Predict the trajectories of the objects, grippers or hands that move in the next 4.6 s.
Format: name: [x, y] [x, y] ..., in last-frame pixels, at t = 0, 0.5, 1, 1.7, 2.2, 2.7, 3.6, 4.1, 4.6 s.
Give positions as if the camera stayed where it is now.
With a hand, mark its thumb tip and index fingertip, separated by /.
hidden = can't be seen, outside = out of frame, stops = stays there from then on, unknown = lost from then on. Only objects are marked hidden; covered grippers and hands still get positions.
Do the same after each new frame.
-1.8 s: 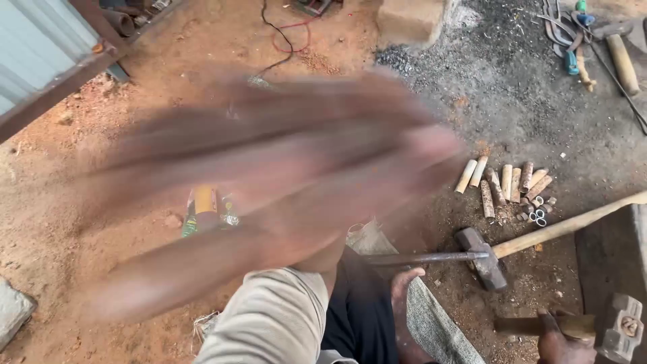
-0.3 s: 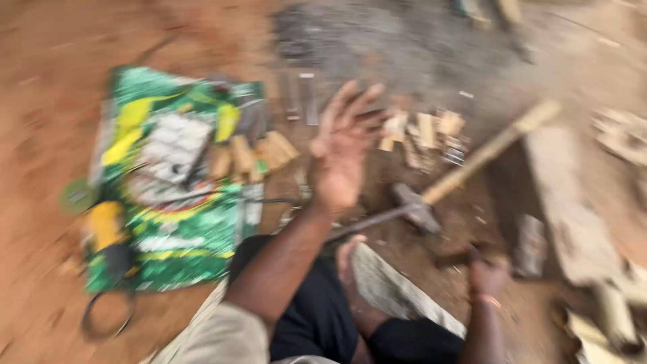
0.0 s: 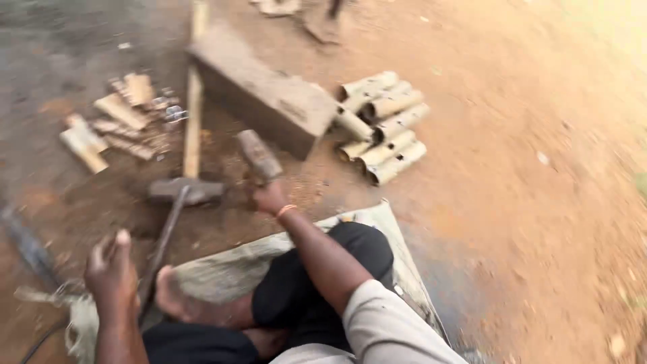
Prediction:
small wooden-handled hammer: [263, 167] [269, 145] [267, 169] [219, 196] [234, 195] [252, 184] [274, 153] [261, 157] [257, 146]
tapered steel rod: [165, 243] [158, 228] [188, 236] [184, 246] [183, 245] [186, 238] [195, 239] stops
left hand: [123, 235]/[109, 237] [165, 243]/[147, 251] [188, 250]/[175, 255] [179, 251]/[177, 256] [180, 251]/[180, 258] [184, 248]/[181, 252] [189, 244]/[189, 250] stops
right hand: [251, 186]/[255, 176] [242, 164]/[247, 155] [252, 191]/[259, 180] [243, 212]/[241, 200] [255, 199]/[255, 185] [257, 198]/[252, 182] [236, 174]/[240, 171] [231, 175]/[236, 166] [247, 184]/[244, 179]

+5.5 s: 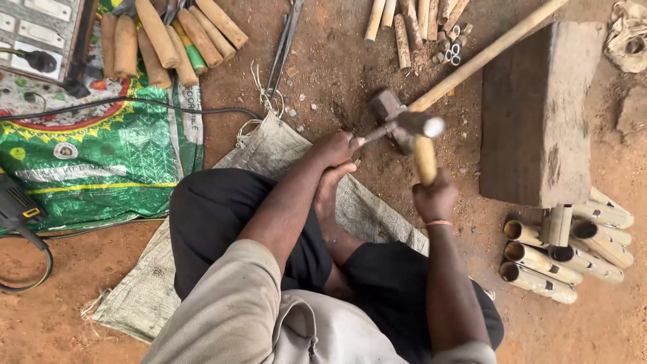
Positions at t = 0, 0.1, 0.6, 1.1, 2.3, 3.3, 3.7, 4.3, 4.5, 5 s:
small wooden-handled hammer: [425, 155] [444, 158] [415, 167] [432, 162] hidden [447, 192] [452, 195] [461, 149] [461, 129] [456, 129]
tapered steel rod: [364, 140] [362, 141] [362, 148] [345, 112] [356, 119] [356, 133] [361, 135] [351, 114] [349, 98] [345, 96]
left hand: [362, 140]/[349, 149] [365, 146]/[349, 149] [361, 144]/[351, 151] [356, 127]/[336, 115] [354, 147]/[350, 126] [365, 153]/[353, 142] [368, 142]/[354, 134] [358, 122]/[342, 126] [356, 105]/[338, 93] [343, 100]/[323, 86]
right hand: [424, 181]/[434, 172] [429, 177]/[441, 166] [417, 185]/[427, 176] [426, 188]/[441, 177] [452, 94]/[481, 72] [393, 110]/[399, 117] [424, 172]/[437, 158] [425, 174]/[441, 161] [429, 152]/[444, 144] [449, 155]/[460, 157]

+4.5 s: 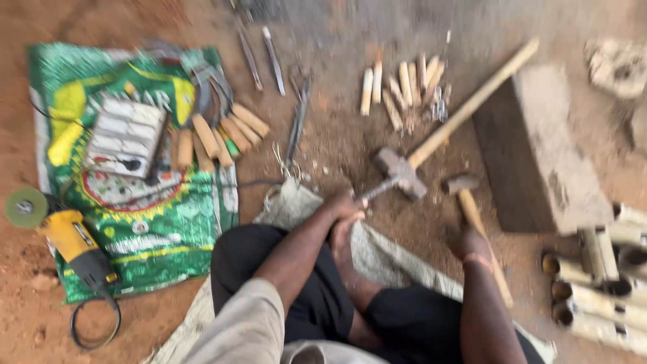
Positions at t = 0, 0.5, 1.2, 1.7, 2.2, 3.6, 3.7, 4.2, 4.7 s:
small wooden-handled hammer: [471, 214] [467, 214] [511, 226] [419, 237] [414, 234] [483, 252] [441, 245] [477, 258] [487, 268]
tapered steel rod: [362, 199] [357, 199] [355, 227] [354, 231] [356, 227] [363, 232] [362, 230] [367, 228] [368, 230]
left hand: [368, 205]/[352, 196] [355, 203]/[338, 193] [354, 229]/[341, 230] [351, 230]/[343, 233] [354, 229]/[346, 235] [362, 235]/[352, 233] [362, 234]/[351, 229] [364, 229]/[353, 226] [365, 232]/[354, 231]
right hand: [448, 238]/[462, 228] [471, 239]/[484, 239] [471, 246]/[493, 239] [434, 262]/[440, 251] [433, 253]/[439, 243] [449, 253]/[455, 250] [441, 261]/[446, 256] [441, 249]/[449, 240] [439, 257]/[445, 249]

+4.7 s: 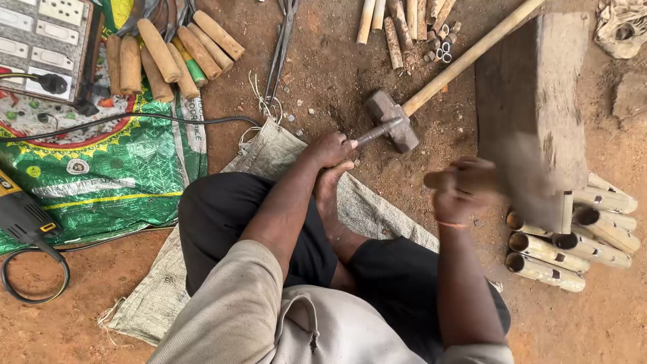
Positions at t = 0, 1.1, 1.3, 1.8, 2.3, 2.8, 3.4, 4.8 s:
small wooden-handled hammer: [490, 180] [427, 162] [451, 150] [433, 152] [446, 144] [424, 151] [417, 159] [456, 230]
tapered steel rod: [358, 142] [355, 145] [358, 146] [357, 150] [357, 145] [359, 147] [365, 137] [329, 146]
left hand: [355, 143]/[342, 142] [361, 158]/[343, 148] [362, 153]/[349, 154] [362, 157]/[349, 149] [363, 151]/[353, 145] [362, 147]/[352, 144] [368, 146]/[355, 139] [337, 170]/[348, 125]
right hand: [435, 170]/[444, 161] [421, 184]/[434, 163] [426, 180]/[435, 171] [424, 180]/[434, 165] [427, 175]/[436, 164] [424, 177]/[432, 168] [421, 182]/[430, 168] [313, 142]/[319, 147]

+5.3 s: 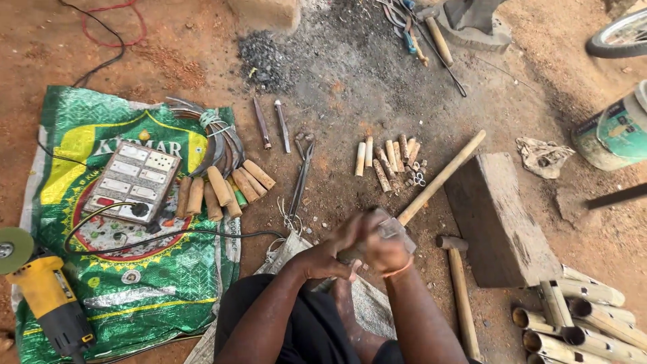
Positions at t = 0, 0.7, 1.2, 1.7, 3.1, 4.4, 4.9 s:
small wooden-handled hammer: [460, 286] [460, 286] [460, 286] [460, 286] [460, 286] [490, 229] [433, 239]
tapered steel rod: [346, 256] [339, 215] [336, 210] [331, 214] [364, 233] [348, 245] [348, 241]
small metal ring: hidden [424, 241] [428, 240] [396, 228] [404, 203] hidden hidden
left hand: [352, 273]/[363, 235] [347, 229]/[342, 222] [344, 225]/[339, 217] [344, 226]/[336, 223] [377, 247]/[365, 231] [353, 255]/[340, 251] [353, 251]/[341, 245]
right hand: [372, 229]/[369, 239] [408, 244]/[417, 230] [425, 249]/[426, 218] [388, 240]/[400, 217] [387, 217]/[393, 201] [452, 241]/[468, 231] [415, 251]/[425, 243]

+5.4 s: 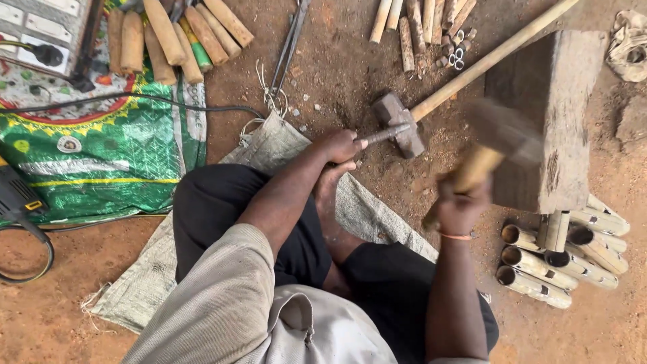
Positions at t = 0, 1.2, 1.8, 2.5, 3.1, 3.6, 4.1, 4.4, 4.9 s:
small wooden-handled hammer: [478, 165] [569, 203] [484, 182] [435, 168] [428, 163] [426, 148] [433, 154] [565, 193] [488, 156]
tapered steel rod: [363, 142] [369, 139] [368, 139] [329, 214] [329, 214] [329, 214] [345, 135] [340, 137] [339, 136]
left hand: [367, 144]/[353, 139] [363, 139]/[353, 148] [370, 145]/[360, 146] [324, 92]/[301, 63] [236, 247]/[212, 214] outside/[457, 363] [344, 132]/[332, 116] [340, 146]/[330, 139] [343, 147]/[330, 137]
right hand: [444, 177]/[455, 172] [489, 169]/[499, 171] [451, 172]/[457, 167] [429, 194]/[443, 184] [414, 190]/[431, 180] [400, 170]/[414, 161] [412, 169]/[428, 166] [486, 160]/[498, 159] [442, 161]/[453, 155]

